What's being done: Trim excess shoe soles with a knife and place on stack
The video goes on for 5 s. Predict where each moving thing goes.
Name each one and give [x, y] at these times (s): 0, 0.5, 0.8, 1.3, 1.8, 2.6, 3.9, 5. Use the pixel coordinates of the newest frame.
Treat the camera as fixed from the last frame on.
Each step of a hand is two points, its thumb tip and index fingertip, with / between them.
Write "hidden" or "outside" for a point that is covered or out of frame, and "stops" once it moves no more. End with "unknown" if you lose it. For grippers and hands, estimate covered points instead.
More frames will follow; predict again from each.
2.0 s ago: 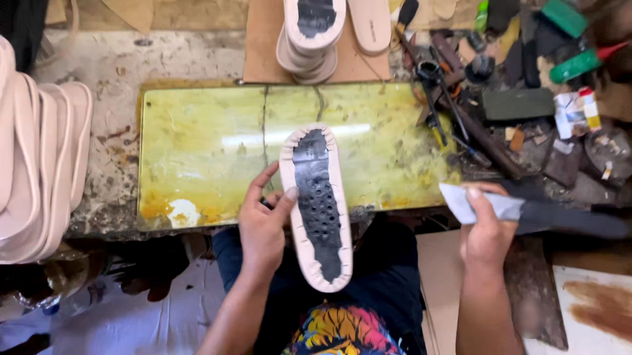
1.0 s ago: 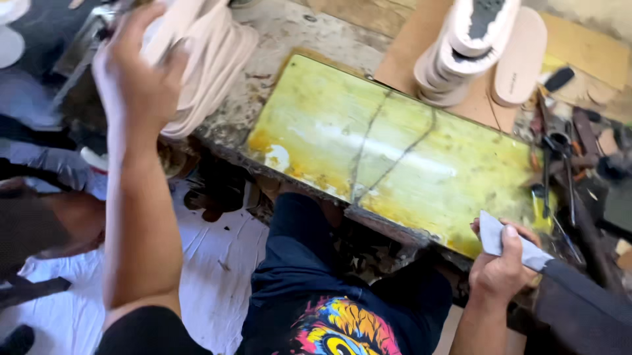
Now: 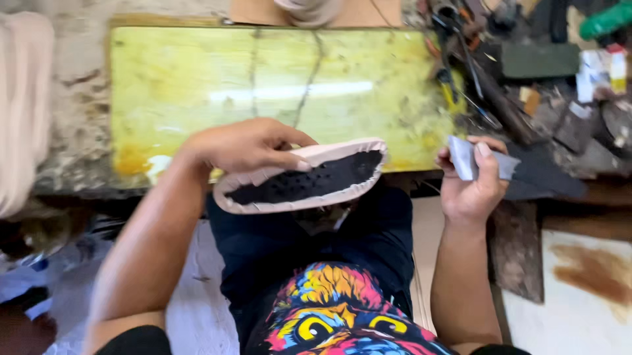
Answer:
skiving knife with dark wrapped handle: [513, 170] [502, 179] [502, 169] [429, 160] [519, 140] [573, 97] [563, 218] [400, 151]
pink-edged sole with black perforated center: [301, 177] [307, 147] [293, 101] [300, 101] stops
left hand: [305, 167]/[321, 157] [315, 185]/[318, 111] [285, 134]/[330, 93] [453, 207]/[461, 204] [448, 259]/[448, 209] [235, 207]/[192, 194] [241, 202]/[240, 184] [389, 207]/[393, 198]
right hand: [482, 148]/[477, 146] [455, 157]/[451, 154] [454, 147]/[455, 143] [406, 112]/[416, 99] [498, 156]/[530, 120] [558, 108]/[576, 80] [554, 237]/[567, 212] [399, 148]/[397, 127]

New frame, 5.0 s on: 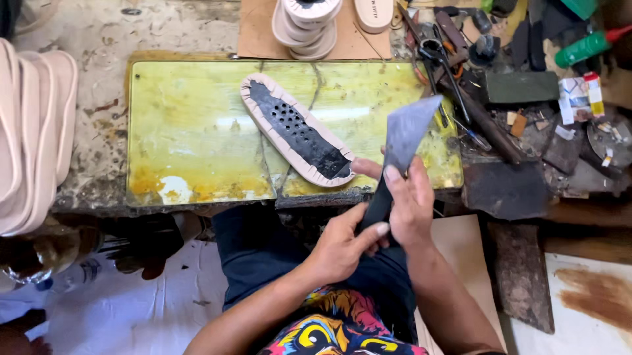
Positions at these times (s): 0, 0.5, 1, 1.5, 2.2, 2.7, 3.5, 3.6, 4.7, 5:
skiving knife with dark wrapped handle: [392, 173] [376, 156] [371, 125] [416, 145] [430, 107] [423, 111] [439, 175] [439, 178] [401, 93] [409, 113]
pink-edged sole with black perforated center: [298, 130] [298, 130] [294, 128] [318, 115] [346, 113] [345, 115] [347, 115] [347, 115] [282, 109] [280, 113]
left hand: [385, 227]/[389, 218] [429, 254]/[440, 245] [302, 123]/[239, 92] [315, 126]/[281, 88] [339, 118]/[327, 80] [337, 118]/[325, 81] [337, 118]/[323, 83] [337, 118]/[323, 82] [281, 161]/[308, 100] [279, 166]/[306, 102]
right hand: [391, 170]/[388, 151] [369, 145]/[358, 131] [343, 136]/[344, 137] [368, 150]/[362, 147] [383, 118]/[379, 120] [377, 130]/[375, 132] [389, 166]/[384, 168] [389, 168]/[383, 170] [355, 122]/[354, 125] [360, 128]/[359, 132]

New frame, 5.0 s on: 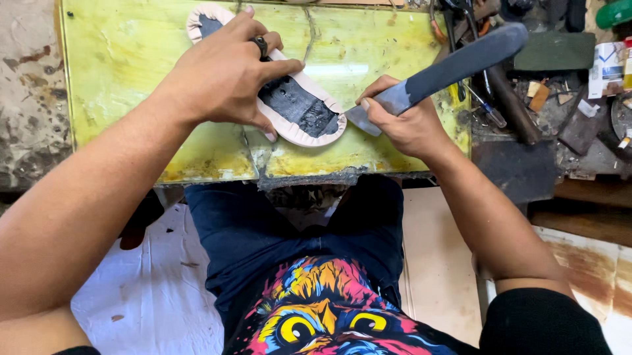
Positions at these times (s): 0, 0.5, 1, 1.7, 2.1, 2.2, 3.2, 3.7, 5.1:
skiving knife with dark wrapped handle: [427, 84] [432, 107] [432, 137] [418, 22] [435, 48] [436, 54] [437, 53] [437, 82] [424, 50]
pink-edged sole with black perforated center: [267, 75] [254, 117] [256, 155] [274, 109] [279, 121] [279, 124] [314, 150] [326, 165] [339, 129]
left hand: [265, 141]/[299, 63] [284, 171]/[281, 85] [301, 190]/[268, 123] [302, 144]/[298, 93] [312, 152]/[300, 106] [313, 152]/[300, 107] [321, 215]/[278, 167] [300, 196]/[305, 205] [299, 74]/[295, 76]
right hand: [364, 100]/[363, 104] [369, 117]/[365, 117] [366, 134]/[364, 137] [368, 46]/[371, 47] [371, 68]/[369, 70] [372, 73]/[370, 75] [372, 86]/[372, 80] [374, 95]/[371, 101] [361, 78]/[361, 80]

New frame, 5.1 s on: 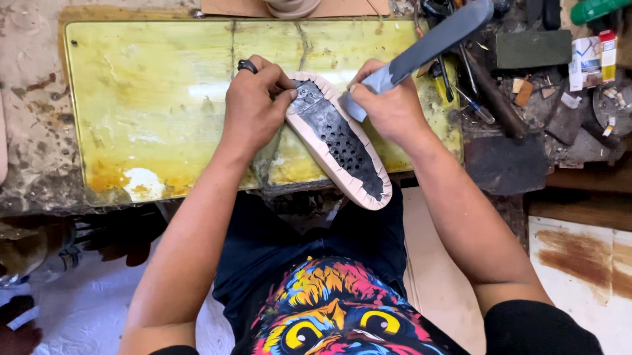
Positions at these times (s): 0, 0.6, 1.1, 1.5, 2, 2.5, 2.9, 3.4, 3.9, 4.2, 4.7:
skiving knife with dark wrapped handle: [410, 61] [472, 128] [474, 182] [432, 116] [396, 74] [379, 65] [396, 83] [407, 106] [411, 135] [410, 167] [378, 94]
pink-edged sole with black perforated center: [336, 139] [335, 145] [323, 132] [275, 77] [276, 82] [276, 82] [279, 85] [280, 91] [279, 93] [274, 91] [245, 118]
left hand: [294, 90]/[290, 92] [288, 96]/[281, 74] [304, 91]/[266, 70] [267, 60]/[205, 29] [261, 60]/[215, 23] [261, 62]/[216, 24] [259, 62]/[218, 26] [257, 63]/[246, 48] [254, 63]/[247, 61] [252, 65]/[202, 41] [263, 173]/[196, 85]
right hand: [353, 90]/[353, 92] [414, 103]/[421, 99] [420, 159]/[422, 160] [371, 112]/[367, 110] [331, 95]/[328, 93] [325, 100]/[331, 105] [337, 104]/[331, 108] [342, 118]/[338, 120] [345, 140]/[343, 141] [344, 156]/[347, 155] [329, 132]/[331, 137]

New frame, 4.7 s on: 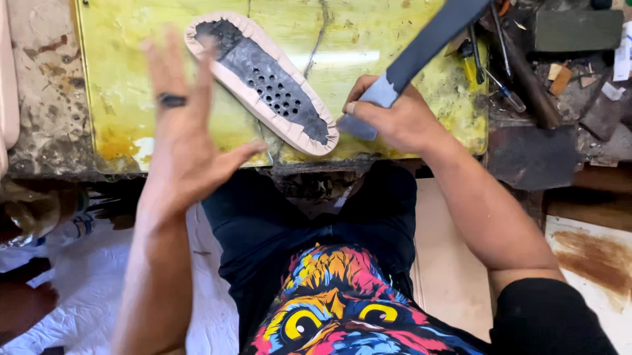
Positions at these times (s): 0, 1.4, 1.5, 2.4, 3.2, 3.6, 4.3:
skiving knife with dark wrapped handle: [407, 66] [455, 90] [457, 95] [455, 97] [453, 123] outside outside
pink-edged sole with black perforated center: [262, 82] [263, 85] [264, 89] [272, 138] [270, 107] stops
left hand: [277, 144]/[210, 41] [313, 147]/[308, 61] [313, 145]/[307, 61] [331, 156]/[288, 97] [425, 179]/[427, 134] [406, 231]/[409, 178] [237, 190]/[193, 174]
right hand: [349, 106]/[350, 111] [380, 100]/[377, 103] [382, 104]/[377, 106] [385, 105]/[385, 108] [446, 148]/[484, 100] outside outside

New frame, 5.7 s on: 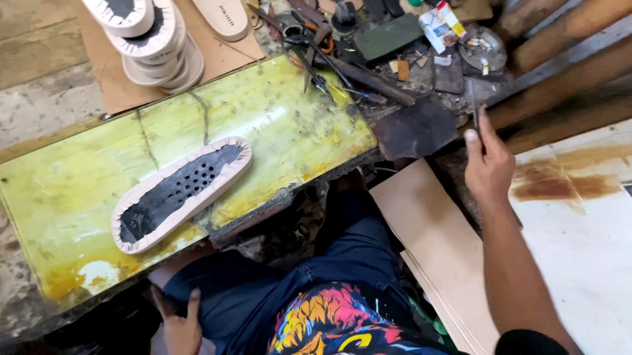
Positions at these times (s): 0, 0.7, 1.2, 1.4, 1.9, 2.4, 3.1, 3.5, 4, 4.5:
skiving knife with dark wrapped handle: [476, 116] [404, 211] [301, 155] [280, 152] [253, 91] [274, 118] [286, 98] [273, 92] stops
left hand: [196, 292]/[152, 287] [214, 289]/[190, 294] [313, 209]/[319, 194] [307, 204]/[315, 191] [250, 273]/[255, 268] [206, 209]/[189, 161] [197, 206]/[197, 160] [197, 206]/[197, 159] [198, 206]/[197, 159] [191, 204]/[195, 155]
right hand: [472, 133]/[483, 109] [403, 202]/[394, 216] [305, 145]/[284, 153] [276, 154]/[299, 104] [223, 93]/[229, 119] [235, 149]/[235, 144] [245, 124]/[246, 128] [237, 124]/[237, 127] [236, 123]/[234, 125] [242, 130]/[247, 134]

